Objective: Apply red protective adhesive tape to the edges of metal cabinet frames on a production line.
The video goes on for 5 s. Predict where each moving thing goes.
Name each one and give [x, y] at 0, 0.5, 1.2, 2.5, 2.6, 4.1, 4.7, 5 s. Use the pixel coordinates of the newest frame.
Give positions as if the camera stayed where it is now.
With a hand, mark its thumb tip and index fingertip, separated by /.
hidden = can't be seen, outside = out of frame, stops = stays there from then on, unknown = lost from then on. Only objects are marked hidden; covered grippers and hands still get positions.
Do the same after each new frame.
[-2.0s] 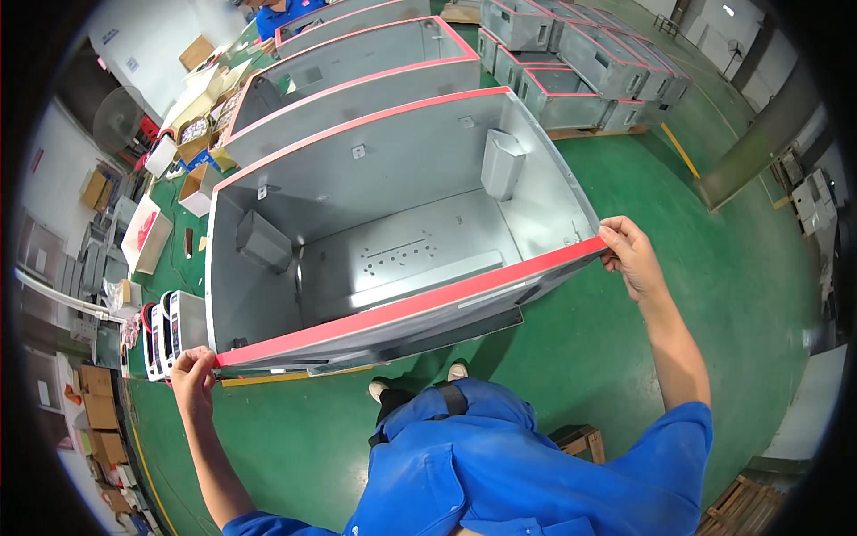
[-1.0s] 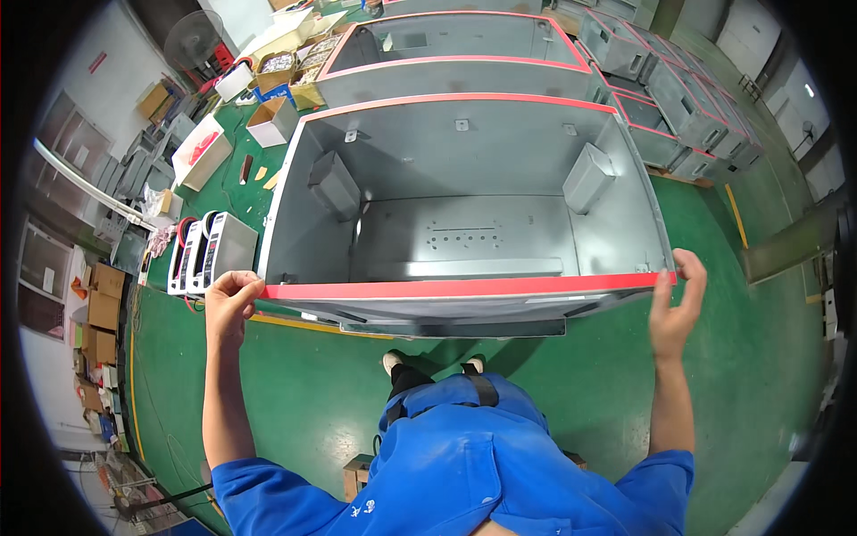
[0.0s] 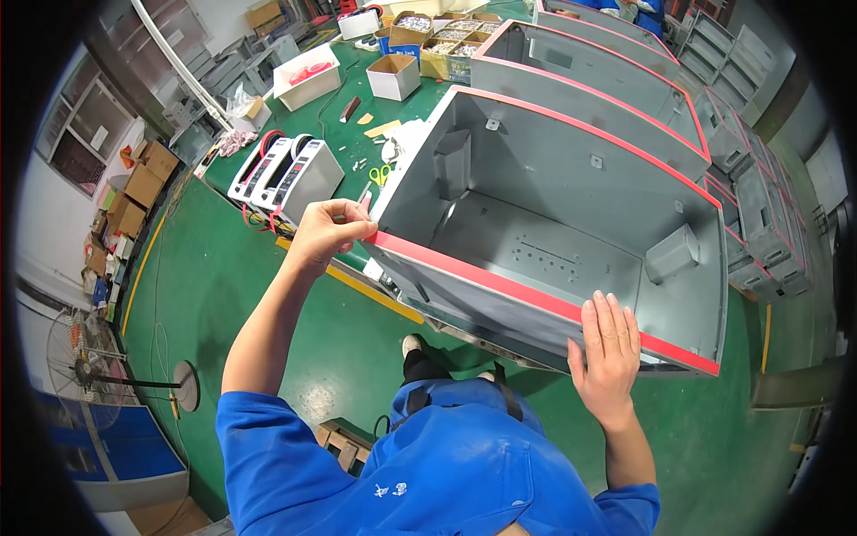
long red tape strip: [549, 301] [542, 300] [534, 300] [526, 299] [526, 299] [617, 333] stops
left hand: [374, 230]/[361, 230] [373, 230]/[362, 231] [378, 229]/[369, 230] [358, 231]/[360, 215] [358, 231]/[359, 214] [591, 324]/[590, 316] [586, 326]/[584, 317] [584, 325]/[583, 317]
right hand: [579, 341]/[589, 304] [530, 331]/[541, 286] [497, 307]/[487, 267] [401, 284]/[401, 247] [390, 280]/[391, 244] [712, 369]/[711, 366] stops

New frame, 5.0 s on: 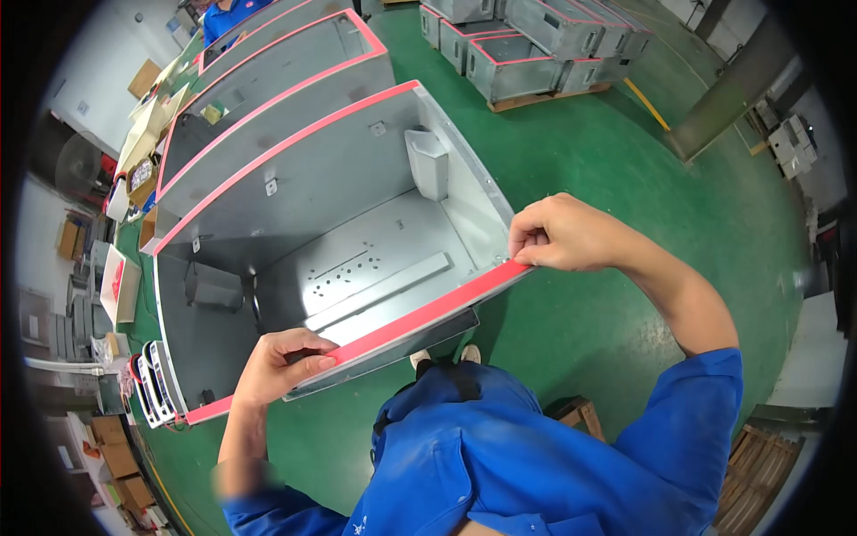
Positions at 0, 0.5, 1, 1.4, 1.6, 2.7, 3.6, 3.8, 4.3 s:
right hand: [525, 258]/[525, 257] [525, 258]/[520, 256] [526, 257]/[521, 257] [528, 257]/[521, 257] [529, 257]/[522, 258] [467, 338]/[455, 293] [493, 323]/[501, 264] [531, 293]/[554, 234] [384, 357]/[380, 319]

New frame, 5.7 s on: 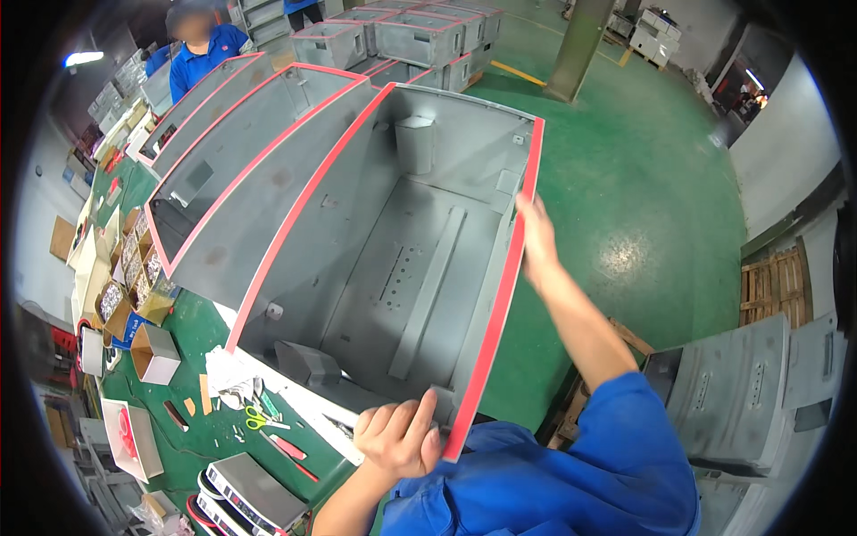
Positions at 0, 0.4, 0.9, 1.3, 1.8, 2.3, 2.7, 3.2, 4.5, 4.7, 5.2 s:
grey metal cabinet frame: [399, 268] [412, 248] [406, 245] [407, 244] [402, 241] [370, 268] stops
long red tape strip: [506, 292] [511, 289] [505, 298] [504, 305] [500, 315] [503, 276] [516, 213] [528, 193] [531, 179] stops
left hand: [433, 425]/[430, 392] [445, 410]/[441, 383] [447, 405]/[441, 383] [446, 404]/[438, 383] [439, 403]/[435, 384] [517, 220]/[506, 202] [531, 143]/[526, 146] [538, 138]/[537, 142] [535, 138]/[536, 140] stops
right hand: [520, 196]/[521, 186] [472, 400]/[494, 353] [467, 410]/[488, 368] [465, 413]/[487, 369] [464, 417]/[485, 372] [564, 238]/[559, 224] [547, 127]/[538, 119] [545, 127]/[540, 126] stops

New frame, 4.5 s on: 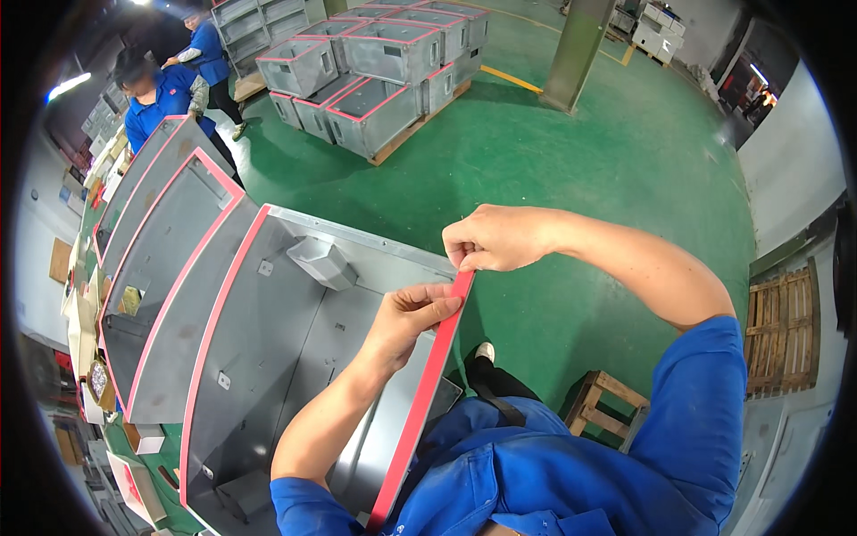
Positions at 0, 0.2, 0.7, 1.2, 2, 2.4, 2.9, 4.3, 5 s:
left hand: [454, 301]/[460, 293] [450, 310]/[456, 300] [452, 306]/[455, 301] [454, 301]/[455, 301] [454, 293]/[455, 298] [455, 295]/[455, 298] [456, 292]/[456, 295] [459, 281]/[460, 290] [443, 297]/[454, 292]

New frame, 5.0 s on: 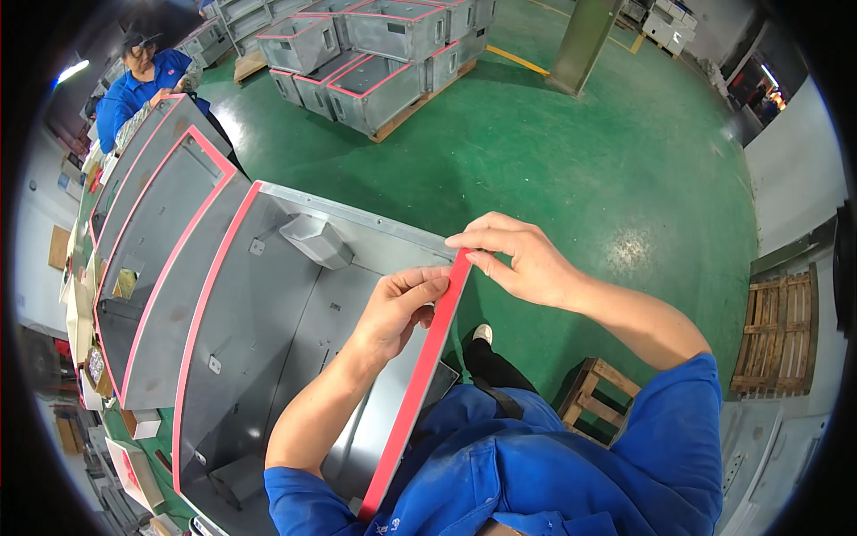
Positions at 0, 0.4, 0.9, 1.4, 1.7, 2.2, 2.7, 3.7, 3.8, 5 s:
long red tape strip: [419, 378] [418, 379] [421, 381] [422, 381] [423, 379] [424, 380] [426, 379] [428, 381] [428, 379] [359, 410]
left hand: [442, 280]/[454, 274] [445, 290]/[454, 278] [454, 290]/[458, 282] [455, 286]/[457, 281] [456, 282]/[457, 280] [457, 283]/[457, 281] [460, 285]/[457, 280] [469, 261]/[459, 278] [468, 259]/[459, 278] [361, 445]/[329, 437]
right hand: [474, 256]/[455, 245] [472, 262]/[459, 259] [467, 260]/[464, 261] [467, 254]/[462, 250] [465, 253]/[461, 248] [471, 246]/[464, 245] [473, 243]/[465, 242] [485, 242]/[483, 230] [486, 247]/[484, 236] [476, 244]/[451, 224]

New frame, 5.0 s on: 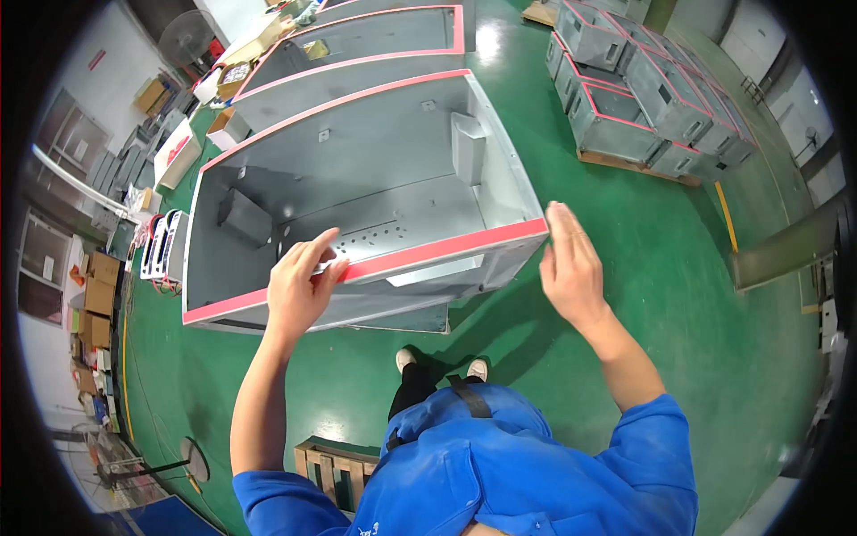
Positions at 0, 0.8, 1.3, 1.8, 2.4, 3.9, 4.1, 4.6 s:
grey metal cabinet frame: [364, 212] [364, 212] [360, 208] [335, 225] stops
long red tape strip: [368, 267] [368, 267] [348, 299] [247, 302] stops
short red tape strip: hidden hidden hidden hidden [185, 291] [189, 336] [187, 340] [170, 300]
left hand: [341, 262]/[333, 232] [231, 321]/[211, 300] [214, 331]/[201, 315] [211, 338]/[208, 331] [185, 311]/[185, 310] [197, 345]/[196, 339] [196, 349]/[196, 337] [172, 250]/[177, 248]
right hand: [557, 246]/[554, 210] [363, 307]/[329, 270] [587, 244]/[593, 202] [333, 311]/[329, 277] [209, 350]/[207, 339] [192, 345]/[193, 340] [190, 342]/[190, 340] [185, 357]/[195, 344]

